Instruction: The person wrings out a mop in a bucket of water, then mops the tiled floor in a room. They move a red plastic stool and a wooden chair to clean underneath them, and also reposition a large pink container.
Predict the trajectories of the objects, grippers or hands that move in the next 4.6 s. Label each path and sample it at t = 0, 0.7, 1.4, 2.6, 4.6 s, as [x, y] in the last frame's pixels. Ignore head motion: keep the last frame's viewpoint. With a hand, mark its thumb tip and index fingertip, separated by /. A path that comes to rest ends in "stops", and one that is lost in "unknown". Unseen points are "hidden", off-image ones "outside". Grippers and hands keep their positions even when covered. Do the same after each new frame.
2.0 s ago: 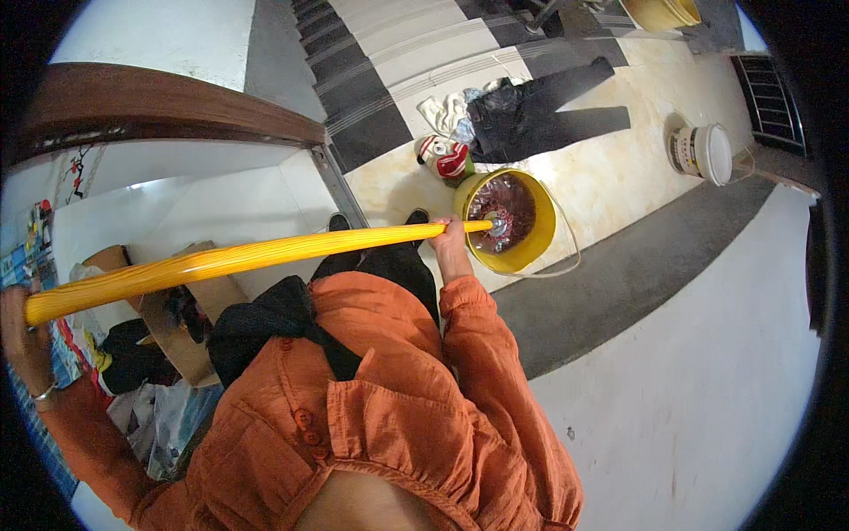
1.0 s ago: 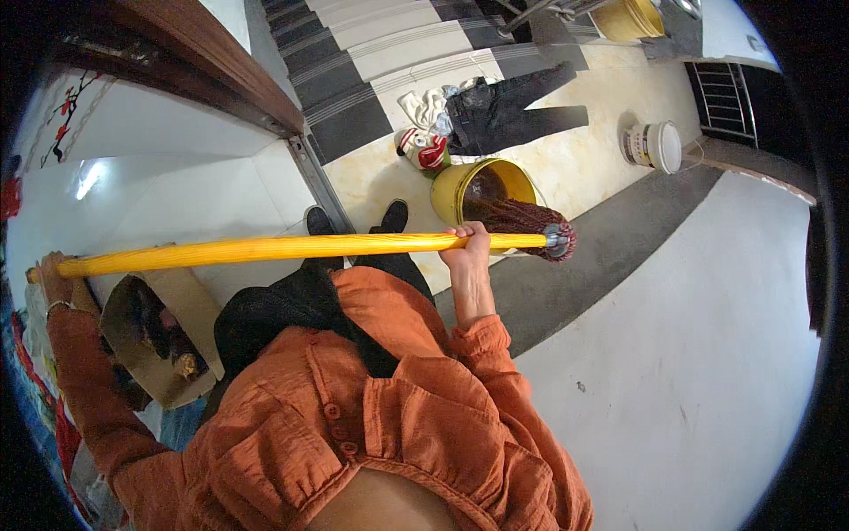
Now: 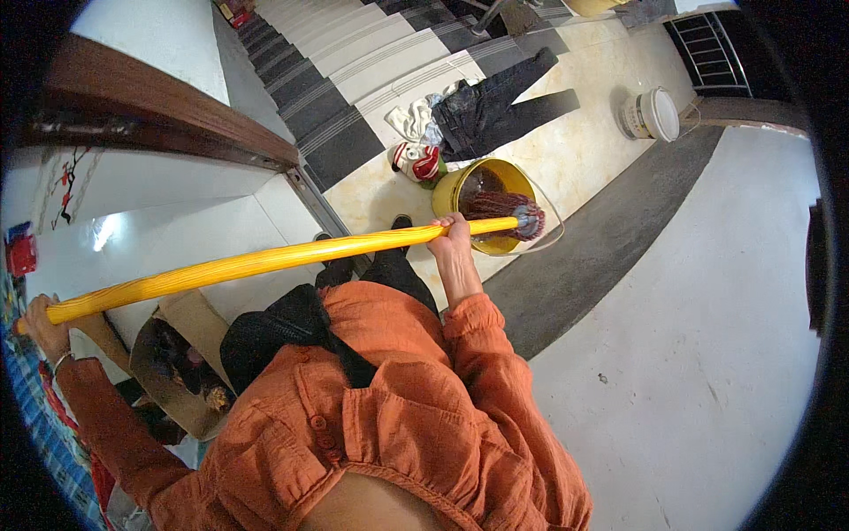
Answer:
yellow-handled string mop: [305, 254] [416, 218] [296, 254] [320, 260] [317, 269]
left hand: [49, 300]/[44, 300] [226, 121]/[228, 158] [64, 293]/[62, 298] [74, 306]/[72, 304] [74, 334]/[73, 337]
right hand: [448, 212]/[454, 221] [468, 193]/[471, 196] [437, 216]/[437, 221] [448, 224]/[449, 234] [437, 225]/[443, 231]

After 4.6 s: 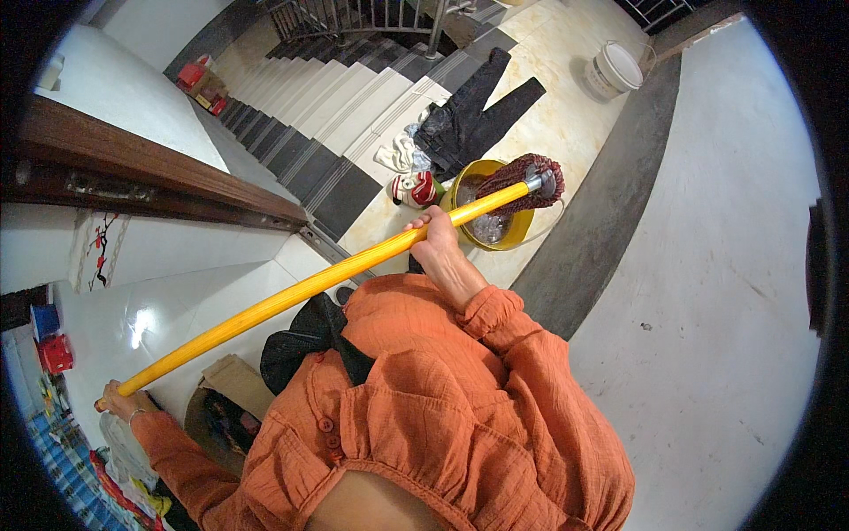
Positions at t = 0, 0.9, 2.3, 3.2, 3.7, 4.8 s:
yellow-handled string mop: [332, 276] [331, 277] [327, 281] [303, 292] [268, 284] [425, 195]
left hand: [122, 383]/[120, 385] [124, 387]/[121, 386] [125, 396]/[122, 394] [103, 409]/[102, 410] [100, 397]/[81, 384] [426, 201]/[425, 187]
right hand: [424, 211]/[430, 214] [426, 210]/[429, 214] [421, 212]/[425, 217] [393, 223]/[395, 228] [347, 223]/[350, 230] [451, 172]/[445, 179]

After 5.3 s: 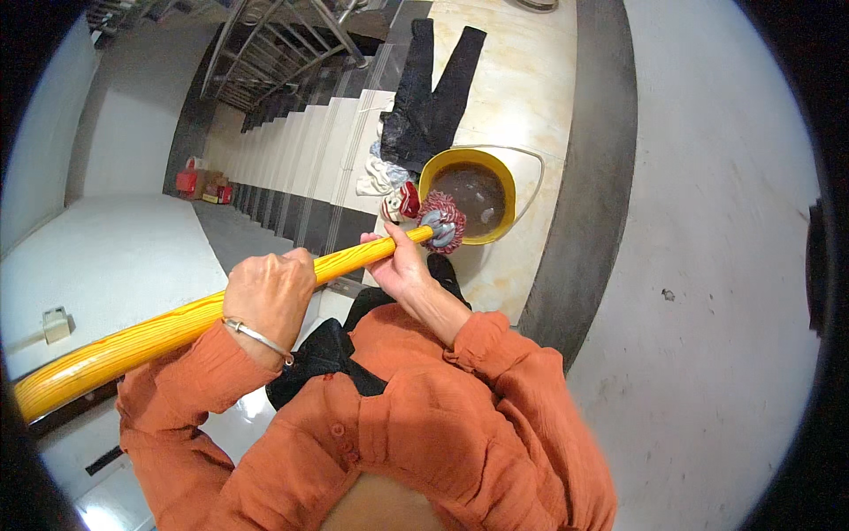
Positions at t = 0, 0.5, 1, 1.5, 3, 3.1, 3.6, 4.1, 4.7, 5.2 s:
yellow-handled string mop: [285, 281] [241, 130] [246, 17] outside hidden hidden hidden hidden hidden outside
left hand: [290, 272]/[287, 277] [275, 109]/[269, 106] [173, 2]/outside outside unknown
right hand: [387, 224]/[381, 233] [392, 148]/[386, 150] [363, 49]/[363, 54] outside outside outside outside outside outside outside

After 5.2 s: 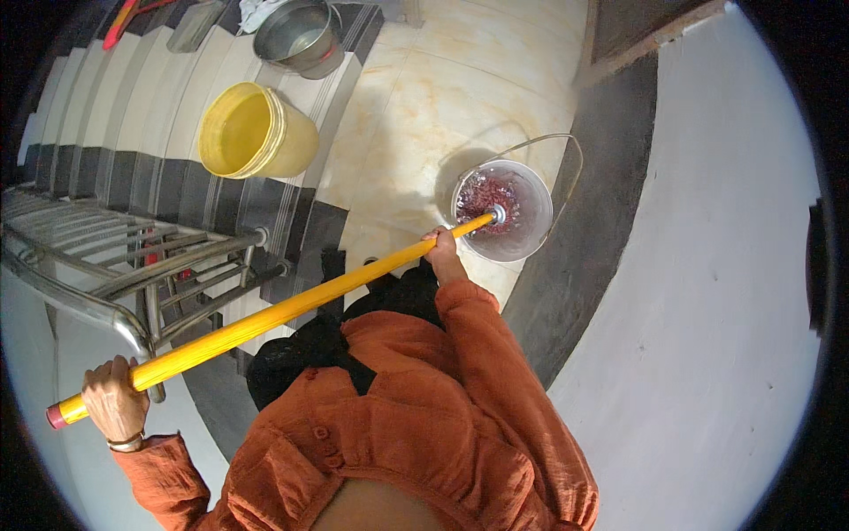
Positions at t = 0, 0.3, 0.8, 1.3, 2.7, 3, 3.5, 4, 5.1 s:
yellow-handled string mop: [305, 301] [244, 347] [240, 362] [273, 322] [278, 406] [285, 418] [345, 382] [367, 375] [369, 388]
left hand: [125, 364]/[121, 377] [96, 408]/[97, 419] [102, 412]/[102, 419] [99, 379]/[102, 393] [182, 439]/[183, 445] [190, 455]/[192, 461] [227, 473]/[234, 482] [239, 489]/[246, 497] [245, 505]/[239, 509]
right hand: [436, 227]/[438, 231] [380, 252]/[381, 260] [335, 289]/[338, 300] [405, 239]/[408, 247] [342, 350]/[343, 361] [355, 354]/[356, 361] [428, 274]/[430, 278] [433, 270]/[438, 273] [434, 268]/[434, 273]

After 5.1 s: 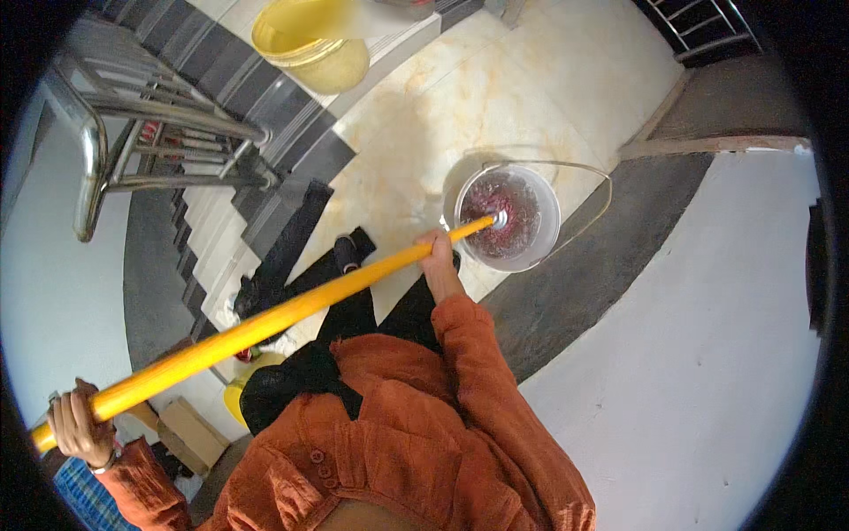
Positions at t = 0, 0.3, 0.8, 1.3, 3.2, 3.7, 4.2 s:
yellow-handled string mop: [312, 301] [270, 296] [229, 312] [222, 309] [347, 250] [342, 272] [239, 293]
left hand: [92, 372]/[84, 375] [65, 374]/[65, 383] [81, 339]/[80, 348] [86, 327]/[84, 333] [64, 309]/[57, 313] [70, 313]/[75, 331] [79, 328]/[79, 335]
right hand: [437, 221]/[435, 225] [425, 209]/[426, 217] [359, 253]/[361, 263] [302, 267]/[306, 281] [453, 215]/[454, 221] [449, 215]/[451, 222] [358, 238]/[360, 249]

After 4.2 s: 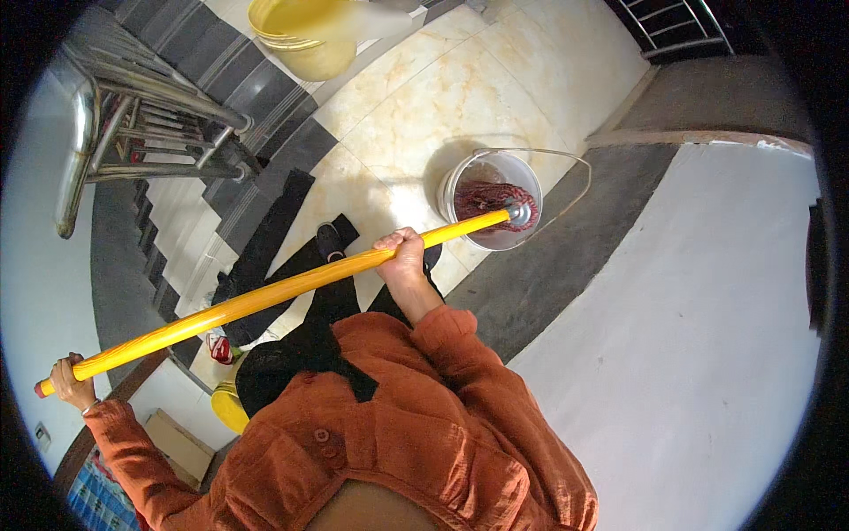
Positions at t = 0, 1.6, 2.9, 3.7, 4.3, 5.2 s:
yellow-handled string mop: [285, 291] [417, 232] [416, 248] [251, 297] [266, 277] [413, 227]
left hand: [70, 355]/[71, 363] [151, 309]/[158, 325] [96, 400]/[97, 413] [49, 349]/[50, 356] [52, 333]/[52, 343] [182, 234]/[194, 265]
right hand: [401, 230]/[404, 239] [458, 196]/[464, 202] [456, 210]/[463, 217] [371, 235]/[376, 248] [384, 219]/[390, 231] [457, 197]/[462, 203]

